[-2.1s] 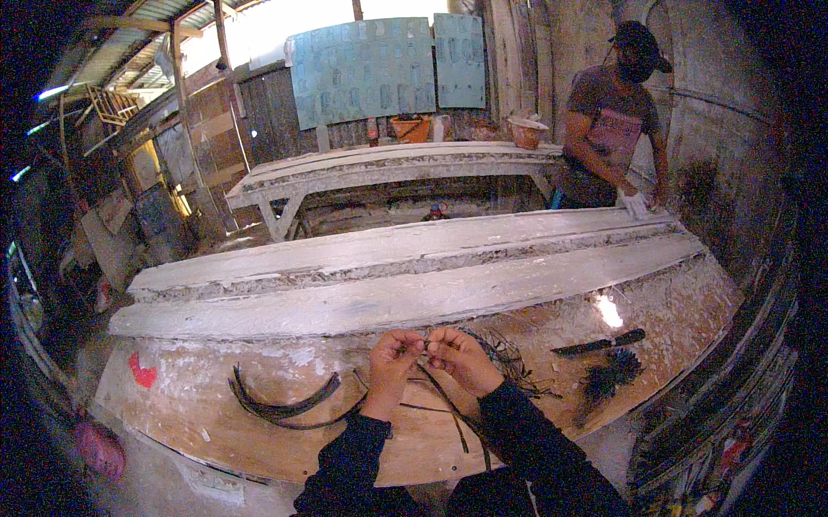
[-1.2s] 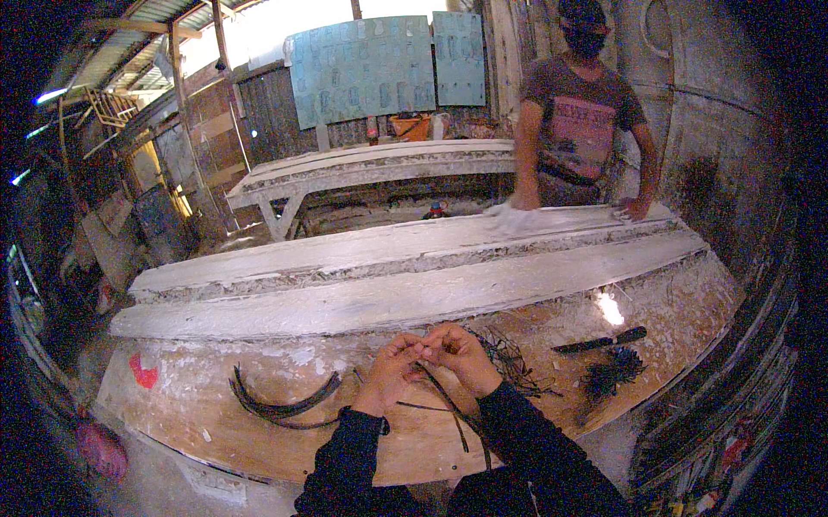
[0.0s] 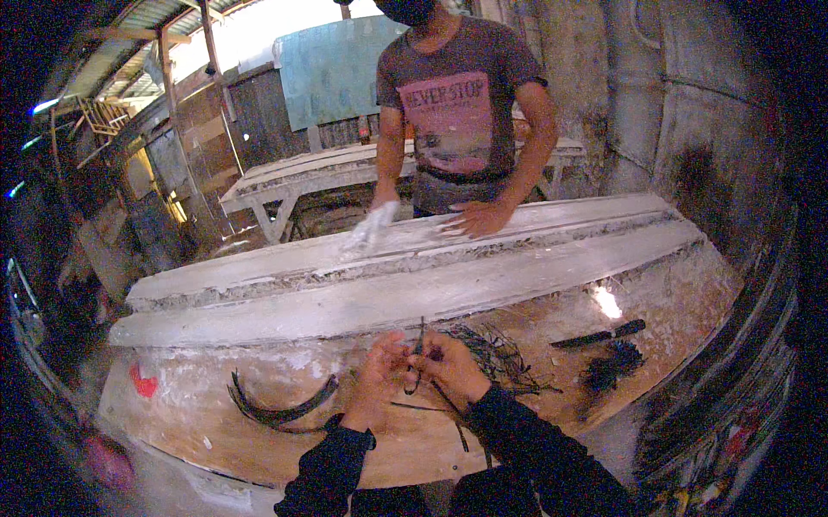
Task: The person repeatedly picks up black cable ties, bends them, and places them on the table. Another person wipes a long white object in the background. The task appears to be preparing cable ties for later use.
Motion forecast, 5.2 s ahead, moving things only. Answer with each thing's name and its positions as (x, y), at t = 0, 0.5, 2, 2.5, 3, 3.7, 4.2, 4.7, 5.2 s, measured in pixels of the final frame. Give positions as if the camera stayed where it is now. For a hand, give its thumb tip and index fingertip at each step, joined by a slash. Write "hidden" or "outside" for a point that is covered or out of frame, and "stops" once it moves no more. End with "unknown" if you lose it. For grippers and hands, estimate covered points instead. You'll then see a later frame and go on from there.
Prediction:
long black cord: (449, 402) (440, 393) (441, 398) (440, 392) (437, 389) (440, 394) (437, 389) (440, 399) (437, 389)
thin black strip: (418, 355) (407, 348) (378, 369) (400, 367) (402, 349) (392, 367) (425, 358) (378, 366) (406, 365)
left hand: (411, 365)/(402, 340) (386, 354)/(380, 347) (365, 348)/(365, 348) (394, 364)/(391, 361) (390, 362)/(384, 365) (378, 355)/(380, 358) (416, 383)/(410, 390) (365, 346)/(364, 347) (404, 372)/(400, 368)
right hand: (414, 364)/(419, 356) (438, 337)/(430, 329) (408, 389)/(399, 386) (419, 367)/(422, 362) (436, 344)/(433, 339) (412, 389)/(414, 384) (440, 336)/(442, 332) (404, 395)/(400, 387) (425, 358)/(432, 359)

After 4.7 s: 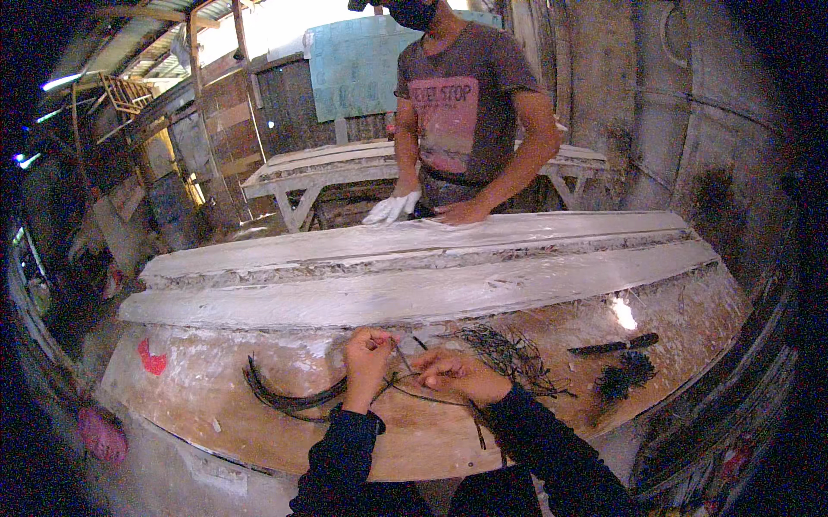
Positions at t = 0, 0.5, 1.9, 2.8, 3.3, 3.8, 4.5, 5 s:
thin black strip: (402, 359) (429, 360) (410, 362) (443, 357) (442, 352) (406, 340) (448, 361) (459, 374)
left hand: (390, 339)/(388, 340) (426, 367)/(423, 363) (399, 344)/(396, 346) (433, 366)/(435, 369) (437, 381)/(430, 386) (383, 338)/(380, 338) (423, 373)/(423, 360) (425, 401)/(421, 390)
right hand: (427, 389)/(423, 382) (449, 355)/(456, 356) (428, 394)/(429, 386) (460, 343)/(467, 342) (459, 336)/(463, 336) (443, 355)/(445, 352) (495, 343)/(497, 342) (496, 329)/(496, 329)

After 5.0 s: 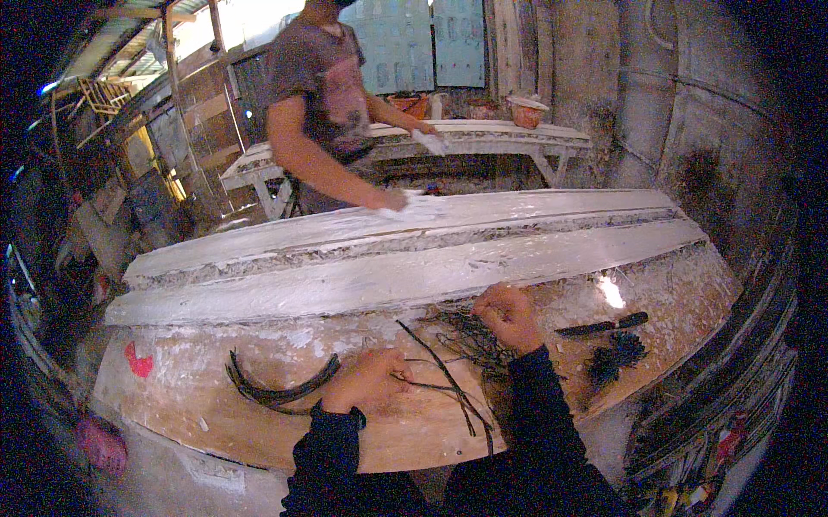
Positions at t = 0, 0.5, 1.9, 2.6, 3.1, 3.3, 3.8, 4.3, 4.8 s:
long black cord: (445, 372) (445, 371) (450, 377) (449, 378) (450, 378) (450, 379) (451, 379) (447, 374) (455, 386)
thin black strip: (442, 359) (417, 324) (391, 298) (401, 307) (414, 326) (422, 313) (408, 316) (433, 337) (398, 308)
left hand: (409, 389)/(404, 377) (384, 337)/(384, 331) (407, 339)/(409, 346) (419, 351)/(418, 354) (414, 349)/(416, 351) (415, 347)/(414, 345) (413, 345)/(413, 349) (426, 362)/(423, 372) (398, 340)/(401, 340)
right hand: (479, 311)/(479, 312) (447, 325)/(451, 336) (424, 341)/(427, 341) (419, 349)/(424, 346) (422, 347)/(419, 340) (423, 348)/(421, 343) (427, 348)/(423, 335) (453, 322)/(436, 291) (421, 364)/(406, 353)

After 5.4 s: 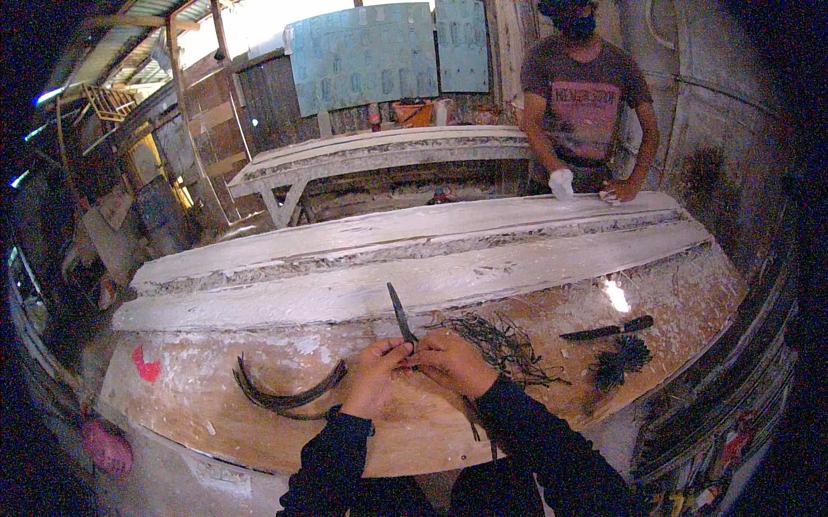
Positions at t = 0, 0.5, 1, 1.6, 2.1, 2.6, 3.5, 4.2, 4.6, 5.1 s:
long black cord: (462, 393) (461, 393) (451, 380) (456, 387) (455, 385) (453, 384) (456, 393) (456, 393) (453, 386) (456, 393)
thin black strip: (400, 314) (373, 326) (370, 329) (373, 322) (403, 310) (410, 310) (427, 311) (418, 350) stops
left hand: (406, 347)/(410, 345) (402, 348)/(407, 344) (407, 349)/(412, 347) (403, 347)/(406, 344) (409, 349)/(401, 348) (408, 348)/(408, 343) (408, 349)/(410, 344) (409, 348)/(399, 342) (416, 353)/(396, 337) (414, 353)/(394, 335)
right hand: (422, 369)/(411, 362) (423, 358)/(422, 353) (427, 343)/(423, 344) (421, 355)/(421, 354) (421, 353)/(425, 353) (422, 352)/(423, 347) (425, 364)/(411, 348) (426, 354)/(424, 345) stops

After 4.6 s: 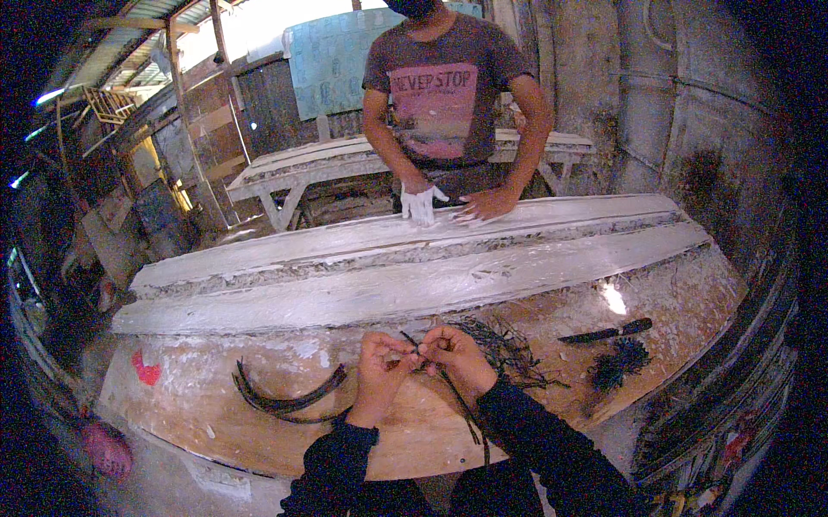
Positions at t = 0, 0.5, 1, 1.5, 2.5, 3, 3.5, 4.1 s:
thin black strip: (418, 354) (414, 355) (414, 357) (414, 363) (414, 361) (411, 364) (399, 355) (420, 341)
left hand: (415, 356)/(395, 341) (414, 356)/(393, 339) (411, 358)/(397, 341) (410, 354)/(399, 342) (413, 361)/(415, 355) (405, 349)/(405, 347) (389, 340)/(388, 342) (411, 361)/(409, 352)
right hand: (424, 350)/(426, 345) (425, 354)/(423, 345) (424, 356)/(421, 348) (418, 357)/(418, 355) (416, 365)/(418, 358) (418, 360)/(418, 358) (415, 367)/(415, 359) (438, 329)/(430, 327)

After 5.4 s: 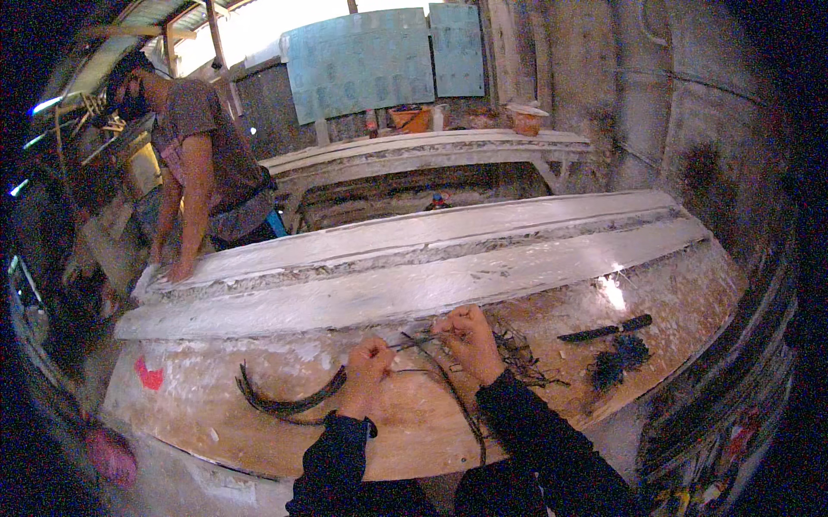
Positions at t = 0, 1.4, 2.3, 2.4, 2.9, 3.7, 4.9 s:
long black cord: (449, 384) (449, 384) (458, 400) (457, 400) (449, 386) (455, 399) (449, 386)
thin black strip: (411, 344) (430, 354) (396, 365) (400, 363) (434, 359) (394, 366) (431, 350)
left hand: (394, 351)/(391, 355) (419, 375)/(413, 376) (389, 347)/(387, 348) (393, 348)/(390, 348) (431, 388)/(424, 386) (382, 345)/(379, 346) (417, 366)/(411, 372)
right hand: (440, 335)/(437, 330) (449, 330)/(446, 322) (408, 388)/(411, 384) (414, 375)/(417, 372) (444, 338)/(442, 331) (413, 393)/(405, 387) (447, 328)/(447, 325)

